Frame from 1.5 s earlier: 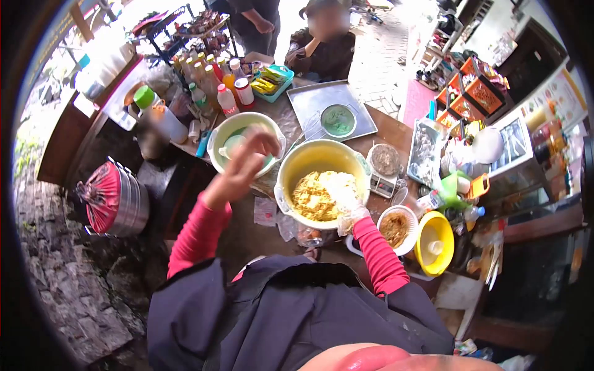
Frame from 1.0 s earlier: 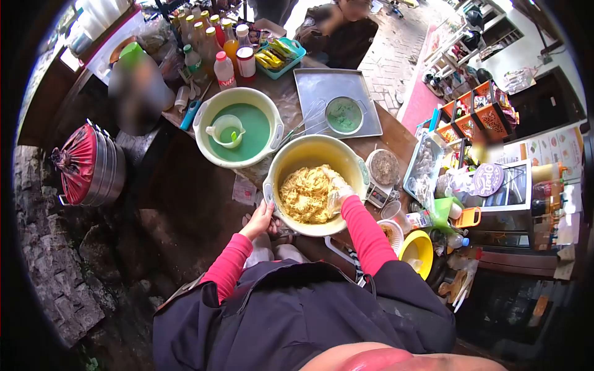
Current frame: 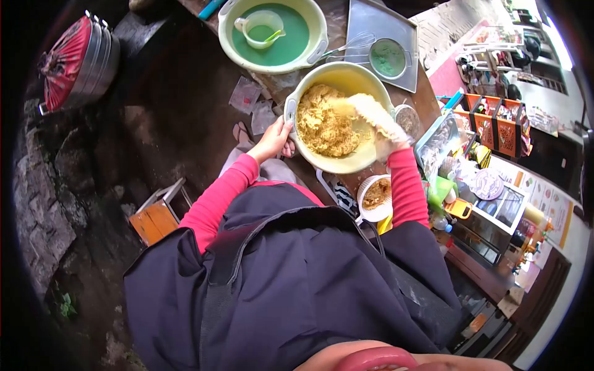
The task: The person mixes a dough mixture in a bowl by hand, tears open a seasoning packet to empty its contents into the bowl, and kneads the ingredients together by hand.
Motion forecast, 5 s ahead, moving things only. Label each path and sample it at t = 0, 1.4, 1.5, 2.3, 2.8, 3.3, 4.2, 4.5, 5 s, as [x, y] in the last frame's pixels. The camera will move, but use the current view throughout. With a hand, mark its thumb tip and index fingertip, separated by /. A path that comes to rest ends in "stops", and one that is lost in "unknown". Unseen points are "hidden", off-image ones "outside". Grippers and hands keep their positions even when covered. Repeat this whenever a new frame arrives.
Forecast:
yellow dough mixture: [329, 122] [334, 122] [334, 121] [331, 115] [329, 118] [326, 115] [330, 105] stops
right hand: [369, 105]/[357, 99] [350, 119]/[345, 108] [353, 121]/[346, 109] [315, 111]/[313, 105] [358, 119]/[358, 117] [331, 127]/[319, 126] [343, 114]/[345, 106] [328, 102]/[324, 99] [317, 119]/[315, 104]

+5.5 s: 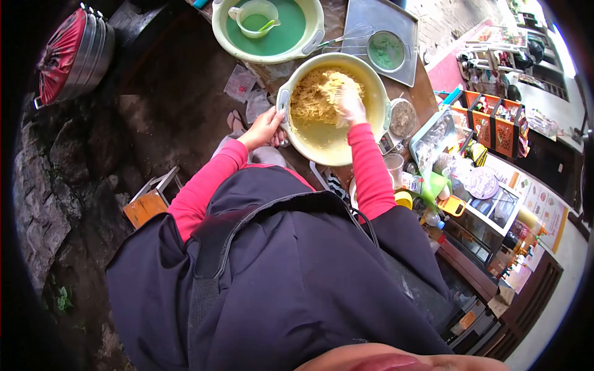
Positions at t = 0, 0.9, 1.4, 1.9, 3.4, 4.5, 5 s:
yellow dough mixture: [322, 96] [325, 102] [319, 103] [318, 110] [327, 116] stops
right hand: [334, 88]/[336, 79] [350, 109]/[341, 100] [344, 88]/[343, 84] [330, 115]/[323, 107] [339, 128]/[335, 119] [339, 121]/[338, 119] [348, 104]/[351, 97]

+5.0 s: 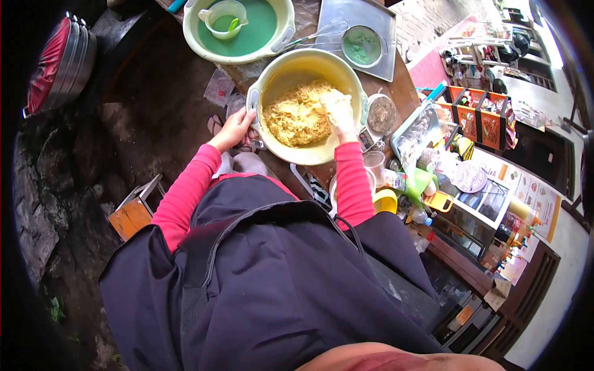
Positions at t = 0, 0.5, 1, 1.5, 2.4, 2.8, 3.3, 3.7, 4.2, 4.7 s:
yellow dough mixture: [301, 114] [295, 114] [298, 114] [295, 110] [295, 105] [298, 97] [298, 90] [296, 96] [304, 94] [301, 103]
right hand: [322, 100]/[325, 93] [284, 96]/[291, 86] [313, 111]/[309, 105] [313, 91]/[311, 86] [285, 123]/[280, 121] [284, 110]/[285, 108] [299, 96]/[301, 95] [299, 74]/[300, 72] [278, 96]/[280, 93] [302, 115]/[303, 105]

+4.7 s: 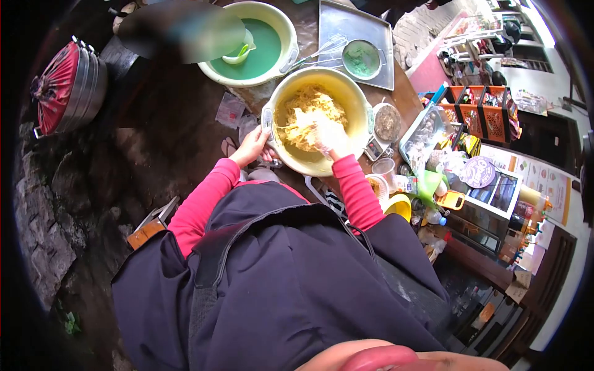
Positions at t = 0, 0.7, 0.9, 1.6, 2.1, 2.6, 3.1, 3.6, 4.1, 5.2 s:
right hand: [314, 129]/[313, 120] [304, 122]/[303, 116] [312, 122]/[308, 115] [292, 120]/[293, 117] [307, 127]/[305, 125] [333, 103]/[335, 100] [299, 123]/[300, 122] [322, 114]/[314, 113] [317, 116]/[317, 115] [329, 129]/[312, 127]

